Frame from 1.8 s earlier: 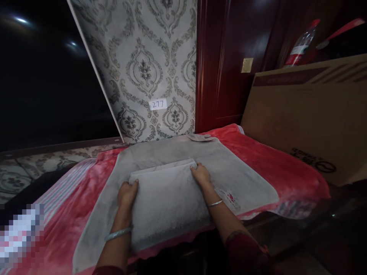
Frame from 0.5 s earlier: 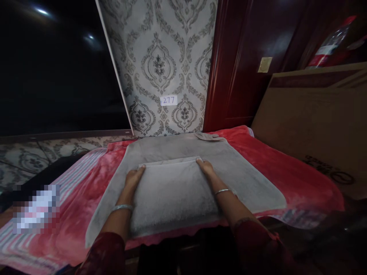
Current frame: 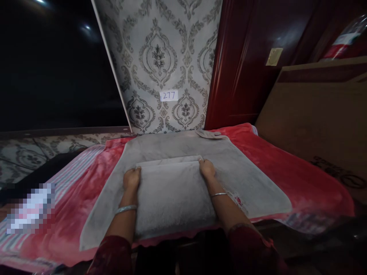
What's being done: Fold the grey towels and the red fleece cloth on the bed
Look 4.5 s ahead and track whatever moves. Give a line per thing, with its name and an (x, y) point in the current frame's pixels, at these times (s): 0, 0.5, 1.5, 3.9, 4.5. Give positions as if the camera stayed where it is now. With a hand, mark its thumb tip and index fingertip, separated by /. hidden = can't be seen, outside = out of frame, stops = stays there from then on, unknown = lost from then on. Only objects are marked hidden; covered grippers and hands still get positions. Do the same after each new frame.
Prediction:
small grey towel: (173, 194) (173, 194) (172, 192) (173, 135) (182, 188)
right hand: (201, 159)/(202, 164) (201, 159)/(201, 164) (186, 168)/(186, 159) (224, 137)/(223, 137) (232, 185)/(224, 186)

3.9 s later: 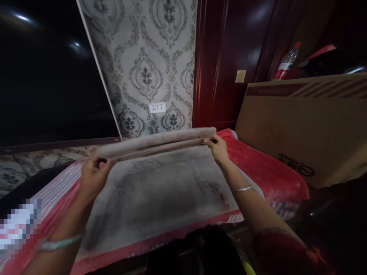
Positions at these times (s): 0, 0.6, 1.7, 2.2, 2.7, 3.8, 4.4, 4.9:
small grey towel: (161, 144) (171, 189) (175, 212) (177, 195) (168, 209) (200, 199) hidden outside
left hand: (114, 163)/(114, 160) (135, 215)/(145, 210) (160, 184)/(156, 188) (156, 173)/(156, 176) (147, 195)/(146, 200) (168, 178)/(167, 176) outside outside
right hand: (204, 143)/(203, 142) (214, 184)/(209, 185) (202, 210)/(201, 210) unknown

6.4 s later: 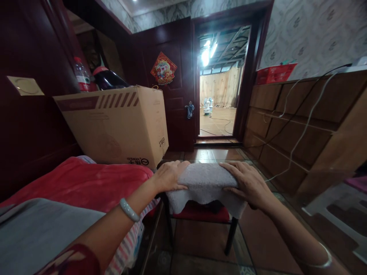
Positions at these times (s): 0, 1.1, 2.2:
small grey towel: (206, 182) (192, 222) hidden
left hand: (188, 190)/(190, 166) outside unknown
right hand: (223, 185)/(219, 164) (180, 240)/(172, 205) outside

